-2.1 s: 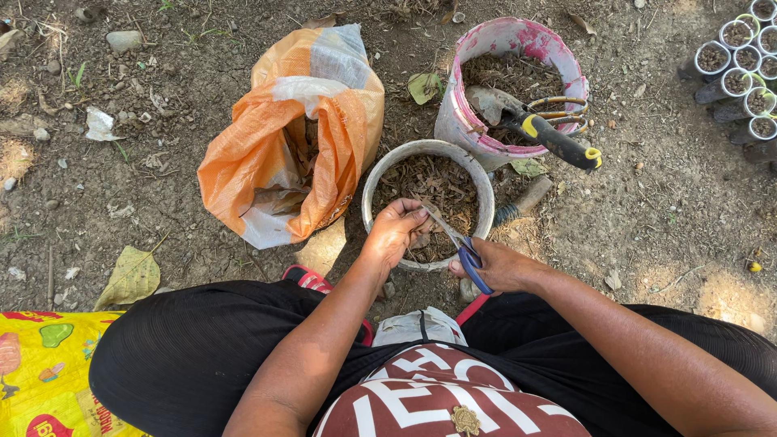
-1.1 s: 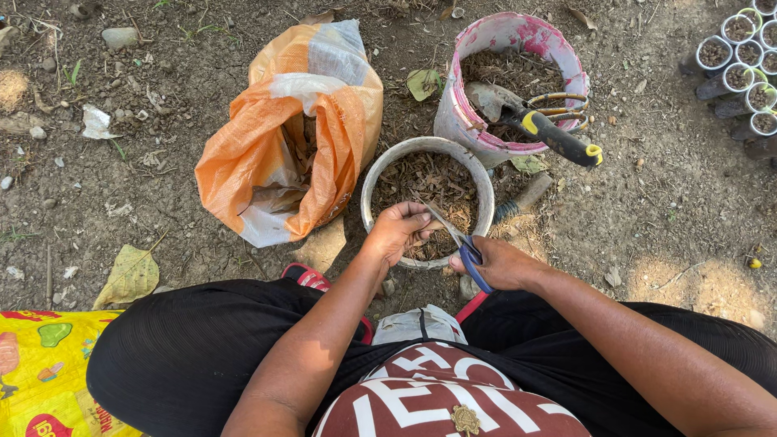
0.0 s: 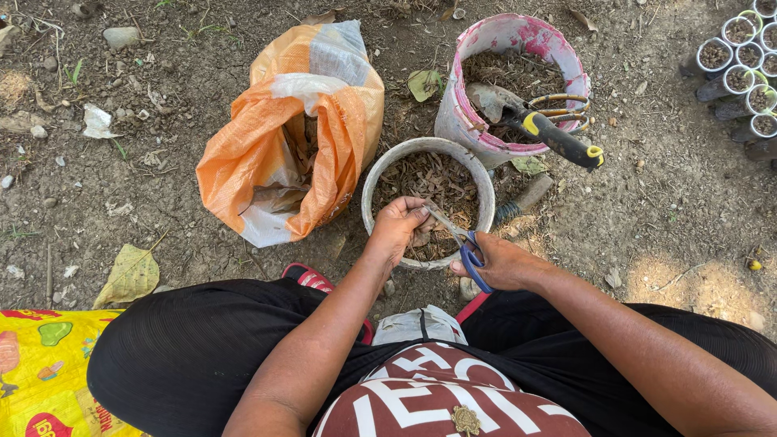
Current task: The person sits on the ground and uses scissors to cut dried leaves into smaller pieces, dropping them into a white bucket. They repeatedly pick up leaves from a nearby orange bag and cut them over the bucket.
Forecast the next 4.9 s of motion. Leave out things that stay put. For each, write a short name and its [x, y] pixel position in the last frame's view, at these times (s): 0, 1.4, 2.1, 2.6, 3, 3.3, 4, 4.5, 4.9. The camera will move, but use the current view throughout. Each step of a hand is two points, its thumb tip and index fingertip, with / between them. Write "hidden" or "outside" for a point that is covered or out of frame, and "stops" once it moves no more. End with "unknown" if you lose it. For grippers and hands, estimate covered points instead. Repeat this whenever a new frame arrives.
blue-handled scissors: [463, 238] [471, 226] [475, 216] [467, 232] [463, 236] stops
bunch of dried brown leaves: [425, 223] [427, 222] [452, 237] [421, 205] [429, 219] [426, 218] [428, 220] [424, 220] [421, 220]
left hand: [425, 210]/[425, 205] [423, 207]/[422, 202] [447, 230]/[451, 225] [415, 196]/[416, 191] [427, 207]/[428, 202] [424, 205]/[425, 201] [426, 210]/[426, 205] [425, 202]/[425, 195] [423, 205]/[424, 198]
right hand: [451, 269]/[476, 257] [460, 243]/[466, 253] [463, 234]/[464, 236] [454, 265]/[480, 244] [453, 257]/[479, 259] [455, 253]/[472, 255] [450, 269]/[479, 259] [453, 252]/[472, 261] [451, 261]/[474, 266]

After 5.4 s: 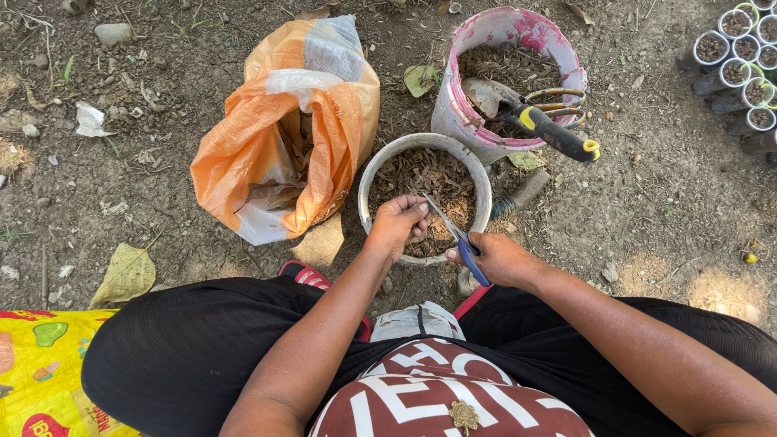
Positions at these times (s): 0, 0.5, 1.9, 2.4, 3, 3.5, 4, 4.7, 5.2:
left hand: [426, 207]/[428, 206] [412, 196]/[416, 194] [421, 206]/[420, 202] stops

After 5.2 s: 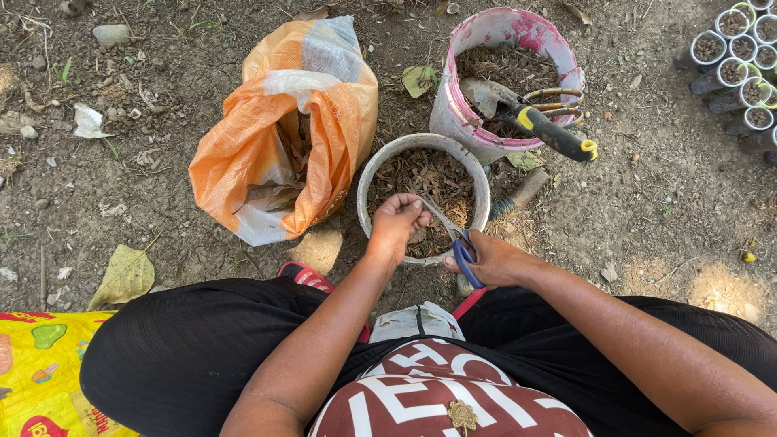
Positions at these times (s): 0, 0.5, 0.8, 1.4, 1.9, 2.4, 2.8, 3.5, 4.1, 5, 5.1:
blue-handled scissors: [456, 239] [454, 238] [456, 234] [456, 239] [457, 231] [455, 237] [457, 226] [456, 232] [464, 224] [481, 209] [485, 207]
left hand: [418, 202]/[420, 199] [415, 200]/[417, 198] [411, 197]/[413, 194] [420, 203]/[421, 201] [413, 202]/[415, 195] [422, 204]/[421, 199] [410, 198]/[413, 192] [416, 200]/[416, 194] [427, 212]/[429, 209] [423, 251]/[404, 184] [421, 244]/[397, 178]
right hand: [442, 262]/[469, 253] [443, 257]/[463, 261] [446, 253]/[461, 260] [444, 262]/[470, 255] [444, 251]/[461, 257] [443, 257]/[466, 254] [448, 255]/[466, 251] [447, 252]/[467, 259] [452, 245]/[469, 244] [482, 235]/[496, 226] [489, 241]/[500, 235]

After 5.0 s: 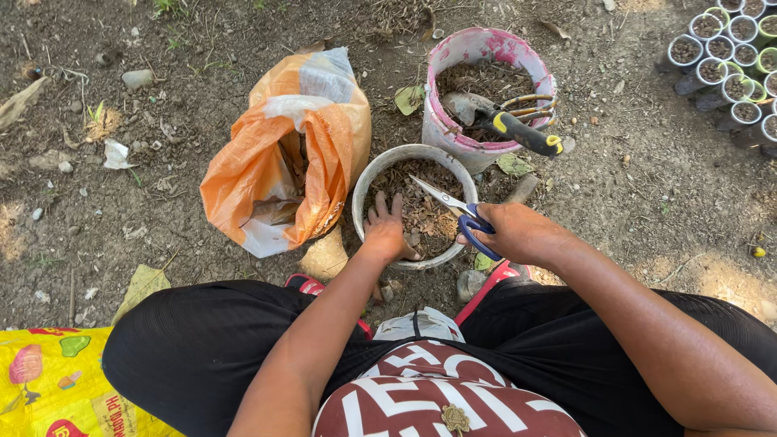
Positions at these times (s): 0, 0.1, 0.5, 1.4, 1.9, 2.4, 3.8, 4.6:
blue-handled scissors: [461, 209] [464, 207] [487, 190] [485, 189] [505, 191] [496, 227] [455, 245] [461, 232]
dried brown leaf pieces: hidden hidden [415, 185] [414, 185] [395, 182] hidden [413, 209] [406, 193]
left hand: [416, 257]/[394, 193] [415, 250]/[388, 188] [432, 200]/[412, 170] [423, 195]/[413, 184] [393, 191]/[402, 169] [410, 198]/[411, 179] [410, 221]/[415, 235] [403, 196]/[406, 205]
right hand: [464, 234]/[479, 225] [469, 239]/[482, 232] [491, 230]/[513, 219] [500, 222]/[516, 212] [519, 231]/[548, 216] [509, 262]/[534, 250] [448, 278]/[462, 262] [452, 263]/[464, 253]

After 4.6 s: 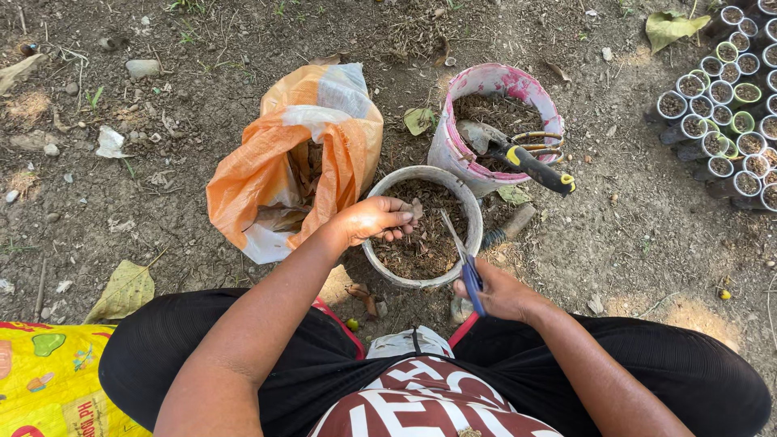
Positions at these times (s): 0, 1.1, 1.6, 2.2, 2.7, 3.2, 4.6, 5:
dried brown leaf pieces: [414, 212] [421, 220] [428, 228] [427, 220] [425, 224] [430, 232] [424, 228] [428, 233]
left hand: [411, 216]/[413, 225] [413, 222]/[421, 222] [425, 231]/[429, 235] [421, 221]/[423, 222] [421, 223]/[423, 227] [429, 229]/[433, 232] [417, 221]/[424, 220] [428, 228]/[427, 224]
right hand: [454, 287]/[465, 278] [454, 292]/[465, 289] [450, 287]/[453, 292] [451, 288]/[456, 287] [455, 278]/[460, 297] [450, 289]/[457, 289] stops

